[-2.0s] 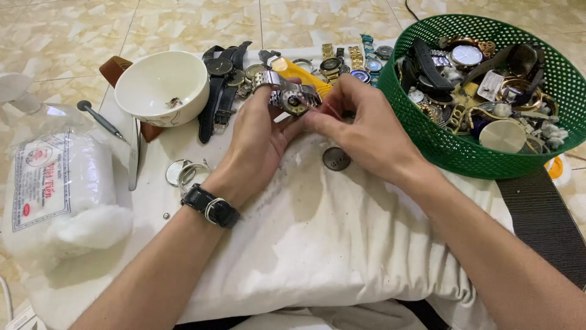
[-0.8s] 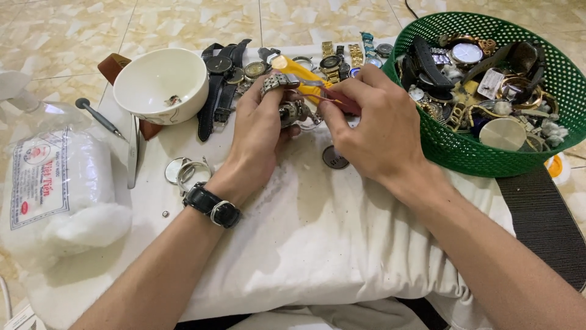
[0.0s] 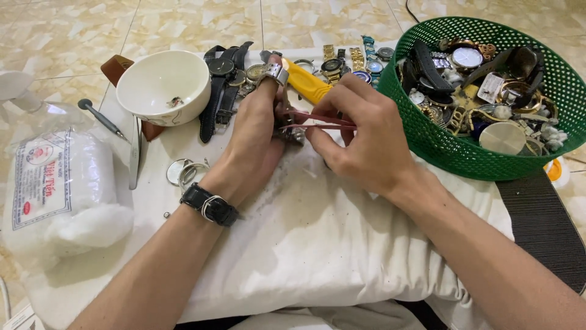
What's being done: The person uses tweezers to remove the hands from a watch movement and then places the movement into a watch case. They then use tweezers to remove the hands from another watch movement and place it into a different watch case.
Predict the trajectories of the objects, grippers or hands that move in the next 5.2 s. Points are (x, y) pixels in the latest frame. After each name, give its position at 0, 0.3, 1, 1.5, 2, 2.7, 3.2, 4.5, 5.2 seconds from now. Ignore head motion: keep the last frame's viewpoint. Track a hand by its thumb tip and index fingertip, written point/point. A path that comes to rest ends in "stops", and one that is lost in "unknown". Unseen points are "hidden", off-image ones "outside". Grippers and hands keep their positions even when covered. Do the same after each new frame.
red tweezers: (322, 122) (323, 117) (324, 116) (355, 93) (311, 111) (323, 120) stops
left hand: (272, 66)/(284, 98) (261, 69)/(293, 78) (286, 71)/(296, 85) (271, 67)/(297, 87) (257, 74)/(280, 67) (262, 102)/(288, 60) (264, 100)/(292, 61) (268, 91)/(287, 59) (270, 93)/(290, 60)
right hand: (314, 130)/(318, 121) (319, 122)/(322, 114) (296, 129)/(311, 132) (323, 94)/(327, 88) (321, 125)/(327, 117) (324, 127)/(327, 126) (322, 133)/(323, 121) (326, 126)/(338, 125) (325, 131)/(335, 124)

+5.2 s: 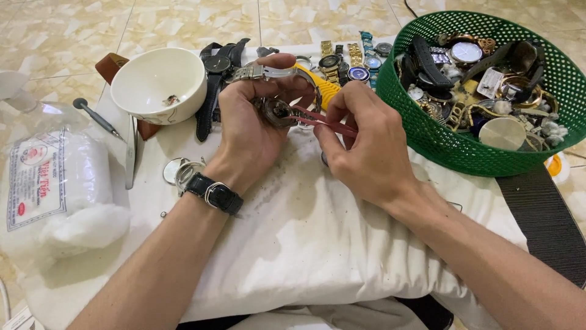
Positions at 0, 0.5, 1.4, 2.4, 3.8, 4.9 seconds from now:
steel bracelet wristwatch: (277, 104) (277, 105) (277, 106) (279, 101) (279, 104) (290, 111)
red tweezers: (323, 120) (320, 122) (321, 122) (321, 118) hidden (318, 103)
watch movement with black dial: (278, 111) (279, 113) (279, 112) (280, 107) (278, 109) (290, 122)
left hand: (268, 89)/(288, 56) (271, 90)/(290, 59) (267, 85)/(288, 60) (269, 88)/(278, 59) (260, 85)/(270, 80) (281, 82)/(299, 90)
right hand: (324, 128)/(334, 121) (321, 127)/(331, 122) (322, 129)/(331, 122) (323, 124)/(332, 121) (315, 129)/(334, 114) (293, 135)/(300, 130)

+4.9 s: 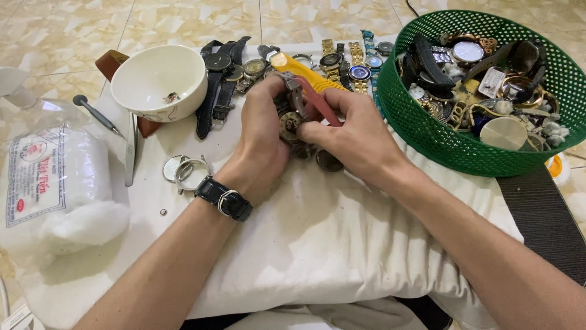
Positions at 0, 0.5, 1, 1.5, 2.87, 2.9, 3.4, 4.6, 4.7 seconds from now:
steel bracelet wristwatch: (292, 110) (298, 115) (309, 105) (303, 102) (304, 101) (304, 101) (309, 114) (308, 118) (313, 123)
red tweezers: (320, 103) (324, 100) (336, 83) (329, 83) (327, 82) (327, 82) (334, 77) (330, 82) (336, 80)
watch movement with black dial: (291, 122) (294, 123) (304, 107) (297, 108) (299, 108) (299, 108) (306, 109) (299, 109) (295, 105)
left hand: (283, 81)/(300, 89) (295, 85)/(300, 90) (303, 69)/(319, 90) (276, 69)/(307, 68) (278, 68)/(309, 87) (277, 69)/(307, 90) (282, 71)/(304, 94) (308, 126)/(295, 103) (298, 120)/(289, 100)
right hand: (294, 134)/(301, 129) (312, 121)/(304, 123) (318, 110)/(318, 109) (304, 109)/(304, 102) (313, 107)/(310, 104) (314, 107)/(310, 104) (324, 105)/(321, 104) (322, 103)/(319, 105) (326, 98)/(322, 100)

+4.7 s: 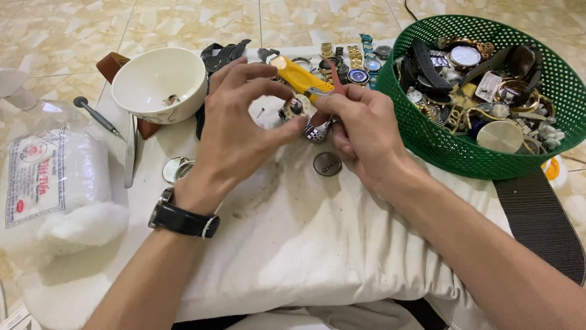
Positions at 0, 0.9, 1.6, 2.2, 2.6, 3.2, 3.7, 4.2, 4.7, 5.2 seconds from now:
red tweezers: (336, 82) (360, 67) (350, 65) (345, 70) (346, 68) (344, 69) (347, 67) (348, 67) (352, 58) hidden
watch movement with black dial: (296, 107) (273, 61) (296, 73) (297, 76) (299, 76) (301, 79) (309, 78) (307, 78) (273, 69) (263, 67)
left hand: (299, 122)/(289, 101) (251, 62)/(291, 65) (276, 70)/(315, 80) (278, 74)/(319, 88) (279, 74)/(320, 91) (281, 76)/(323, 90) (289, 81)/(324, 93) (286, 81)/(321, 93) (254, 69)/(293, 72) (245, 68)/(283, 67)
right hand: (327, 100)/(322, 102) (321, 98)/(333, 65) (298, 105)/(313, 50) (300, 105)/(306, 58) (302, 106)/(306, 57) (298, 106)/(306, 59) (310, 92)/(312, 60) (312, 94)/(316, 62) (358, 67)/(343, 78) (342, 93)/(341, 89)

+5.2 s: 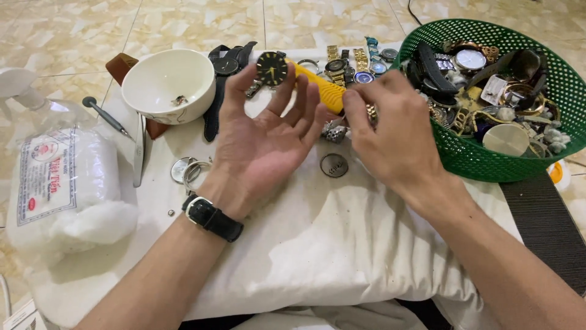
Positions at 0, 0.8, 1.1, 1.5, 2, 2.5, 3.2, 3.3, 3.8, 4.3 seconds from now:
watch movement with black dial: (271, 69) (288, 71) (292, 72) (293, 75) (294, 72) (296, 74) (329, 74) (326, 76) (310, 92) (301, 107)
round silver watch case: (198, 176) (198, 176) (198, 176) (198, 176) (198, 176) (198, 176) (198, 176) (201, 173) (255, 142) (261, 142)
left hand: (253, 69)/(290, 68) (268, 76)/(310, 70) (272, 78)/(316, 78) (271, 78)/(316, 81) (272, 81)/(316, 76) (274, 82)/(314, 80) (246, 181)/(201, 127) (232, 181)/(199, 131) (279, 137)/(249, 99) (276, 168)/(263, 111)
right hand: (348, 95)/(347, 90) (298, 103)/(293, 50) (296, 97)/(293, 58) (297, 95)/(294, 63) (300, 100)/(292, 56) (302, 98)/(292, 62) (328, 95)/(338, 68) (324, 96)/(331, 67) (308, 117)/(313, 84) (305, 130)/(301, 103)

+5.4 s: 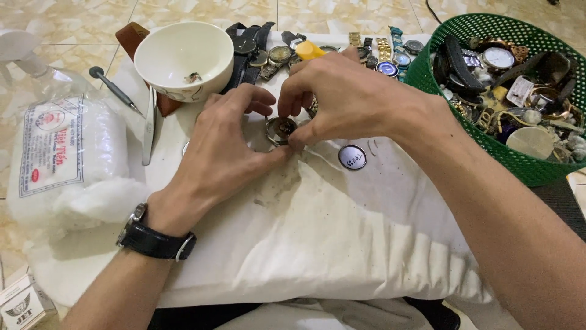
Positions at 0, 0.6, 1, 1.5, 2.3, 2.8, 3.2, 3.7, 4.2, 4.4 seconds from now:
left hand: (288, 155)/(274, 107) (280, 155)/(272, 127) (282, 156)/(273, 129) (286, 155)/(275, 134) (280, 154)/(271, 128) (277, 153)/(266, 103) stops
right hand: (299, 143)/(291, 124) (290, 145)/(289, 128) (292, 145)/(288, 125) (297, 142)/(298, 120) (309, 144)/(311, 126) (295, 131)/(294, 126) (289, 133)/(288, 132) (292, 134)/(292, 131) (297, 120)/(293, 123) (301, 129)/(282, 131)

